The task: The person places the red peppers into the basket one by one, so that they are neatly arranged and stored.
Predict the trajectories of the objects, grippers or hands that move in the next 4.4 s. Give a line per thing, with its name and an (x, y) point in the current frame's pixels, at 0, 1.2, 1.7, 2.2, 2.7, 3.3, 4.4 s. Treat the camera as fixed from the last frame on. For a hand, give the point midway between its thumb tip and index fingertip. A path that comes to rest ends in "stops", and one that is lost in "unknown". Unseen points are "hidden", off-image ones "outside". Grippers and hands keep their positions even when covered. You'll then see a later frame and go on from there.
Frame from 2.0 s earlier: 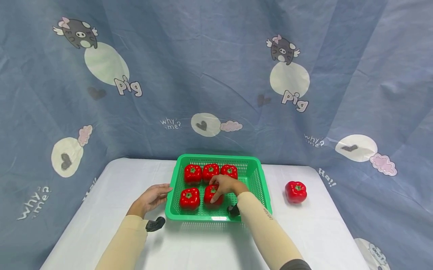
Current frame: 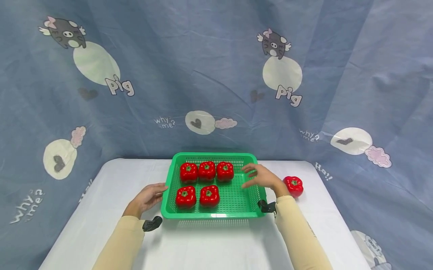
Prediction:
red bell pepper: (293, 187) (293, 187) (293, 187) (290, 186) (291, 187) (287, 184) (254, 179)
right hand: (235, 177) (269, 174) (279, 182) (283, 185) (283, 185) (279, 181) (247, 176)

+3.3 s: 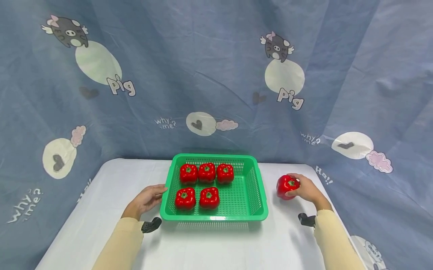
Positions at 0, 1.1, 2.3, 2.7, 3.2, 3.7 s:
red bell pepper: (288, 187) (255, 182) (237, 190) (236, 192) (234, 195) (235, 197)
right hand: (280, 184) (248, 179) (228, 187) (229, 190) (227, 192) (227, 194)

